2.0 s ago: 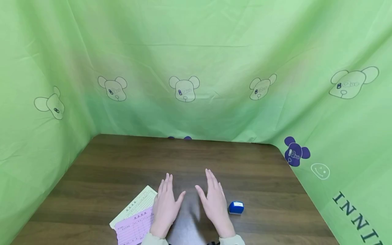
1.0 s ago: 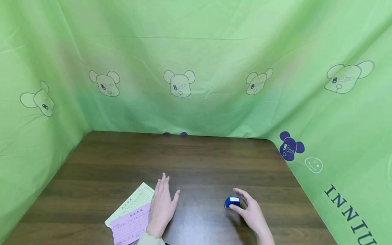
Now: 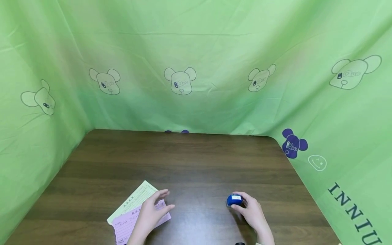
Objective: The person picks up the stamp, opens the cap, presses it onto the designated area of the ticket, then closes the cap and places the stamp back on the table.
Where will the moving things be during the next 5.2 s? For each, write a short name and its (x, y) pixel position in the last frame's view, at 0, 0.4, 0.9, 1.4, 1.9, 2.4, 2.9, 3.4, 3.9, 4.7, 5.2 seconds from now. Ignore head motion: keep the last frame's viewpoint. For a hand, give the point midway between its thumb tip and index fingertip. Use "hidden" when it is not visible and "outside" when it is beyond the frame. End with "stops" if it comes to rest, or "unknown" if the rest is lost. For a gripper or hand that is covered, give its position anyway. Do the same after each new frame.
pink paper ticket: (135, 219) (135, 219) (144, 217) (142, 218) (142, 219) (143, 220) (142, 220) (144, 220) (150, 211) (177, 203) (185, 208)
left hand: (182, 198) (162, 208) (137, 217) (130, 222) (130, 229) (131, 231) (131, 233) (132, 232) (138, 221) (168, 206) (176, 209)

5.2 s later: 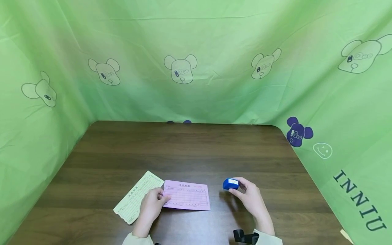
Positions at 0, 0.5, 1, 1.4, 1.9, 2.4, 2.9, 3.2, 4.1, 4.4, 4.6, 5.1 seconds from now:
blue stamp: (231, 184) (226, 185) (223, 185) (217, 184) (210, 183) (206, 185) (207, 186) (206, 187) stops
clear gray stamp cap: hidden hidden hidden (209, 188) (201, 187) (197, 189) stops
left hand: (179, 198) (181, 200) (180, 199) (186, 196) (206, 193) stops
right hand: (241, 185) (235, 185) (232, 186) (226, 185) (219, 185) (215, 187) (215, 188) (214, 188) stops

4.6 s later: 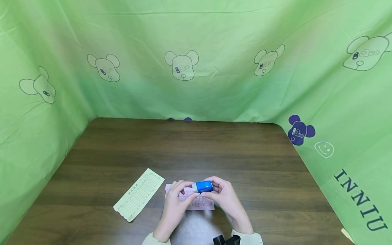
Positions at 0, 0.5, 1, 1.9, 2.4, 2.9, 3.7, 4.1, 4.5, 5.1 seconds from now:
clear gray stamp cap: (194, 187) (194, 188) (192, 187) (177, 190) (167, 192) (158, 197) (157, 200) (155, 201) (159, 200) (150, 201)
pink paper ticket: (200, 203) (200, 203) (200, 203) (200, 203) (200, 203) (200, 203) (200, 203) (200, 203) (200, 203) (190, 196)
left hand: (207, 189) (207, 190) (206, 189) (190, 190) (178, 192) (169, 197) (166, 202) (165, 203) (174, 195) (186, 196)

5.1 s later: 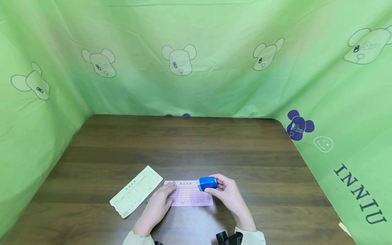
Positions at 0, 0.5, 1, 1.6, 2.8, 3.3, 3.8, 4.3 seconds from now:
blue stamp: (208, 183) (209, 183) (211, 185) (215, 187) (208, 194) stops
right hand: (216, 184) (216, 184) (219, 185) (223, 187) (216, 194) stops

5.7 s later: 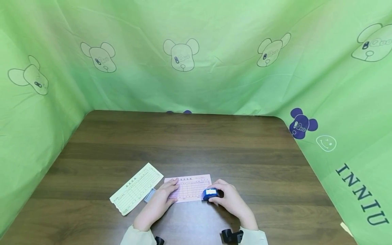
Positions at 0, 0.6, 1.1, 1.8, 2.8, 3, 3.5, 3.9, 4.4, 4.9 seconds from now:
left hand: (188, 192) (188, 192) (189, 192) (184, 188) (137, 189) (133, 192) (129, 195) (128, 198) (129, 199) (127, 196)

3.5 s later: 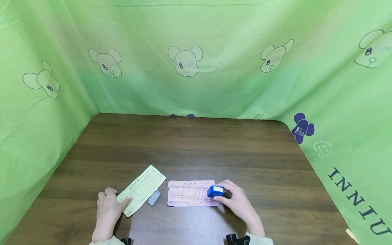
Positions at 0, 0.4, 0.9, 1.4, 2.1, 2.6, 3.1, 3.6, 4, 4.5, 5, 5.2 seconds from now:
pale green paper ticket: (140, 191) (140, 191) (141, 191) (139, 192) (138, 189) (142, 189) (142, 189) (138, 183) (141, 178) (159, 176) (174, 179) (176, 181)
left hand: (133, 196) (132, 199) (133, 200) (131, 197) (130, 195) (136, 194) (135, 197) (130, 192) (134, 186) (151, 182) (165, 183) (168, 184)

